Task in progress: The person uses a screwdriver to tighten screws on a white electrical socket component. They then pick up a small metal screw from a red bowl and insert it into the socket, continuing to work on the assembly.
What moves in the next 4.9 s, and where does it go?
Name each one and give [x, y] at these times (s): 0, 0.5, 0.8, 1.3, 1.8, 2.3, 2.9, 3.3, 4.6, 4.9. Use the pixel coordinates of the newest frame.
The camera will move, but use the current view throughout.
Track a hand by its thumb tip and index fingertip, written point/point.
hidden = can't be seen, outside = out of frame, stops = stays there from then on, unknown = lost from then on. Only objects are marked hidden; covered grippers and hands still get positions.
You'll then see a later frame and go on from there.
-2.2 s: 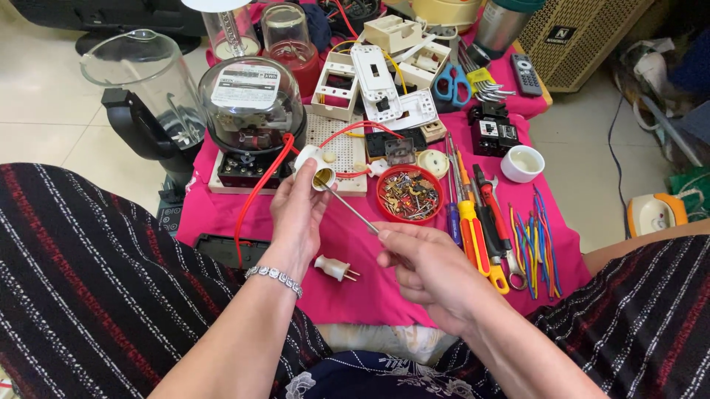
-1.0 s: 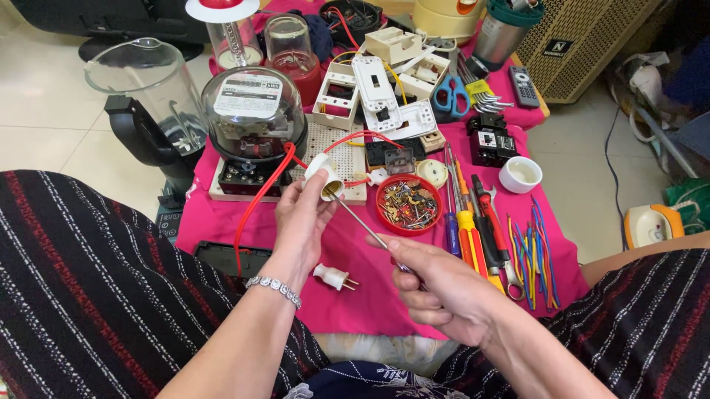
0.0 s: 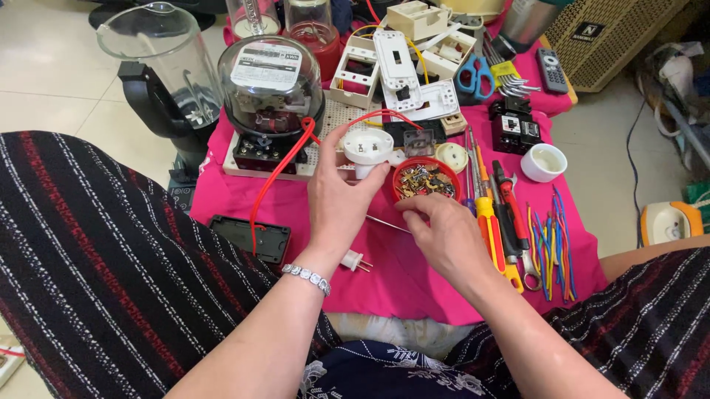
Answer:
white angled lamp socket: [367, 150] [368, 151] [361, 145] [362, 143] [344, 162] [343, 162] [344, 162] [344, 163] [334, 160] [335, 161]
long red-handled screwdriver: [397, 227] [409, 232] [416, 236] [463, 198] [436, 206] [434, 207] [434, 208] [434, 209] [425, 212] [425, 215]
left hand: [388, 168]/[346, 124] [381, 170]/[344, 136] [361, 153]/[340, 133] [340, 147]/[332, 130] [320, 139]/[323, 145] [319, 138]/[322, 147] [321, 137]/[323, 149] [323, 139]/[324, 148] [315, 142]/[318, 134] [314, 143]/[317, 133]
right hand: [409, 217]/[399, 210] [417, 245]/[416, 232] [434, 253]/[428, 243] [485, 221]/[478, 216] [458, 231]/[452, 217] [455, 230]/[450, 217] [455, 231]/[451, 219] [455, 226]/[448, 220] [452, 220]/[448, 241] [447, 233]/[452, 238]

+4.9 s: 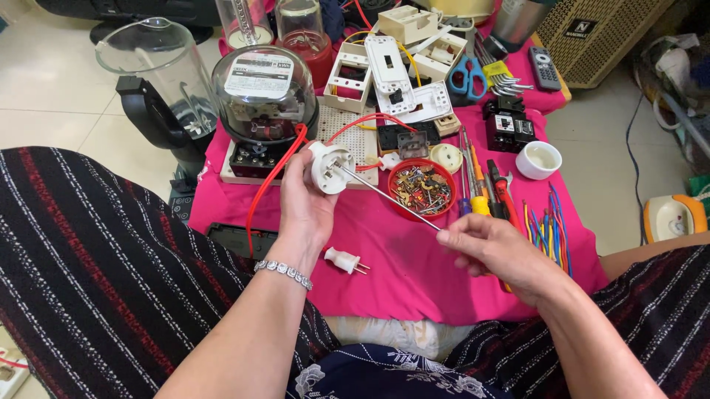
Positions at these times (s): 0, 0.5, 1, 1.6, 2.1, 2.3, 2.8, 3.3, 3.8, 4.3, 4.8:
long red-handled screwdriver: [422, 218] [419, 220] [419, 219] [420, 219] [420, 215] [421, 215] [419, 216] [415, 216] [405, 219] [406, 219] [405, 231]
right hand: [443, 236]/[450, 241] [441, 225]/[444, 245] [444, 225]/[444, 243] [445, 224]/[439, 240] [438, 231]/[442, 232] [445, 230]/[445, 241] [443, 230]/[435, 231] [442, 217]/[427, 236] [435, 223]/[424, 239] [435, 221]/[425, 237] [427, 224]/[428, 252]

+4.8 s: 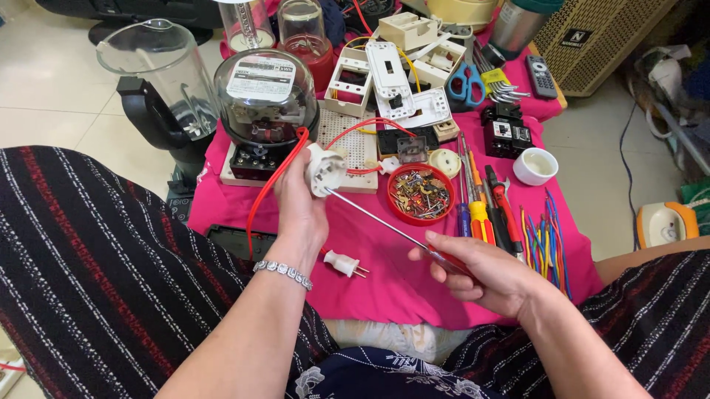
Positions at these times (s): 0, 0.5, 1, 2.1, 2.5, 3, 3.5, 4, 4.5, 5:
white angled lamp socket: [325, 171] [358, 156] [426, 134] [480, 122] stops
long red-handled screwdriver: [404, 235] [387, 209] stops
small round white socket insert: [444, 162] [444, 162] hidden [446, 159] [429, 178] [391, 198] [379, 214] [390, 235] stops
left hand: [303, 154]/[305, 147] [337, 148]/[334, 144] [375, 164]/[360, 149] [369, 168]/[366, 152] [388, 177]/[393, 173] [386, 174]/[390, 183] [382, 223]/[370, 211] [386, 238]/[387, 222] [395, 242]/[386, 223] [396, 255]/[390, 221]
right hand: [427, 228]/[427, 256] [389, 222]/[392, 202] [411, 140]/[439, 114] [445, 159]/[449, 147] [440, 171]/[439, 164] [400, 206]/[398, 187] [455, 201]/[447, 193] [451, 199]/[440, 191] [438, 194]/[431, 193] [427, 195]/[426, 193]

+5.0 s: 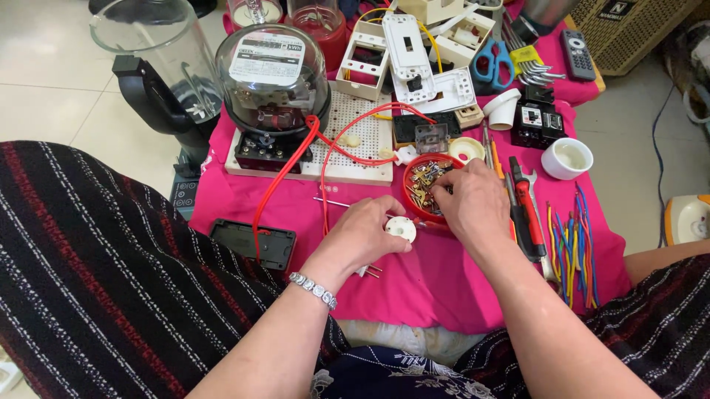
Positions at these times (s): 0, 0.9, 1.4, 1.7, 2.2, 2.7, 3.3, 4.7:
small round white socket insert: [401, 231] [408, 206] [396, 187] [394, 186] [392, 184] [388, 184] [387, 187] [392, 184]
small metal screw: hidden [432, 163] [414, 174] [412, 174] [411, 173] [409, 173] [406, 177] [402, 179]
left hand: [407, 253]/[401, 216] [405, 211]/[399, 195] [395, 188]/[390, 177] [393, 185]/[388, 174] [392, 184]/[386, 173] [389, 185]/[382, 174] [390, 189]/[381, 177] [397, 194]/[387, 176]
right hand: [442, 188]/[441, 186] [441, 169]/[440, 168] [421, 172]/[421, 170] [418, 175]/[417, 173] [417, 175]/[416, 173] [417, 177]/[415, 176] [412, 179]/[411, 178] [408, 181]/[409, 179]

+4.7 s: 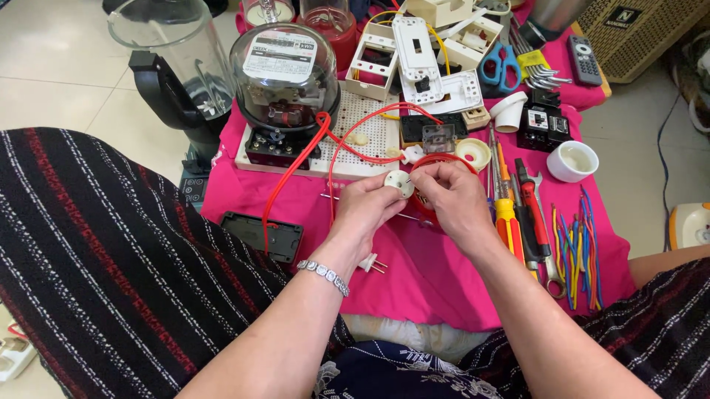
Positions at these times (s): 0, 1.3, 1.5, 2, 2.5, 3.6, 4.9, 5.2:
small round white socket insert: [398, 184] [403, 188] [405, 186] [398, 169] [398, 149] [385, 146] stops
white switch cover plate: [416, 48] [416, 48] [416, 48] [416, 48] [421, 42] [411, 51] [411, 63] [411, 63]
left hand: [403, 194]/[393, 176] [414, 200]/[409, 182] [410, 195]/[403, 178] [402, 175]/[391, 162] [398, 156]/[394, 142] [384, 156]/[389, 141] [380, 153]/[382, 144] [381, 156]/[379, 145]
right hand: [414, 181]/[415, 179] [413, 183]/[415, 182] [412, 178]/[409, 171] [473, 101]/[479, 90] [416, 67]/[442, 74] [399, 62]/[414, 35] [448, 53]/[452, 31] [469, 69]/[488, 55]

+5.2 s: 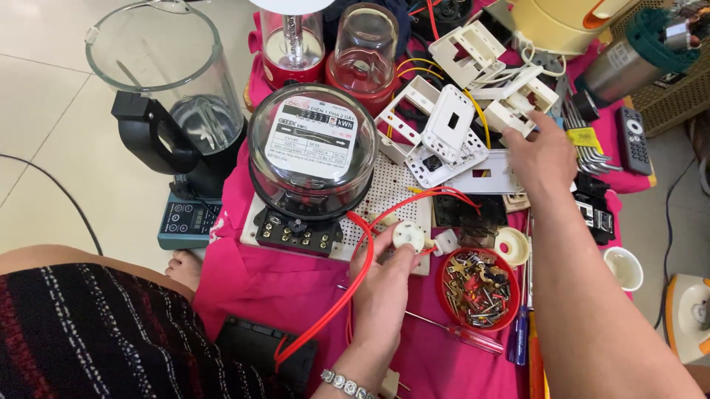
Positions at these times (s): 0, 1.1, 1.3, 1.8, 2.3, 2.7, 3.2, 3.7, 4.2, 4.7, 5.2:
small round white socket insert: [408, 236] [410, 245] [410, 247] [409, 250] [412, 252] [414, 253] [408, 262] [394, 264] [413, 290] [407, 274] [417, 278]
cream double outlet block: [516, 202] [516, 202] [521, 206] [521, 203] [544, 196] [591, 227] [612, 314] [595, 331] [599, 340] [603, 351] [603, 351]
left hand: [408, 251]/[405, 226] [411, 260]/[403, 234] [417, 264]/[400, 233] [414, 269]/[400, 237] [419, 269]/[402, 237] [413, 268]/[406, 240] [408, 275]/[400, 251] [393, 281]/[380, 253] [394, 293]/[402, 283] [392, 267]/[390, 256] [403, 268]/[400, 267]
right hand: [510, 133]/[531, 117] [543, 201]/[546, 180] [509, 208]/[533, 176] [504, 211]/[527, 167] [521, 202]/[552, 152] [577, 242]/[625, 212] [604, 319]/[623, 301] [575, 331]/[595, 337] [554, 310]/[554, 301] [496, 306]/[493, 292] [500, 295]/[487, 279]

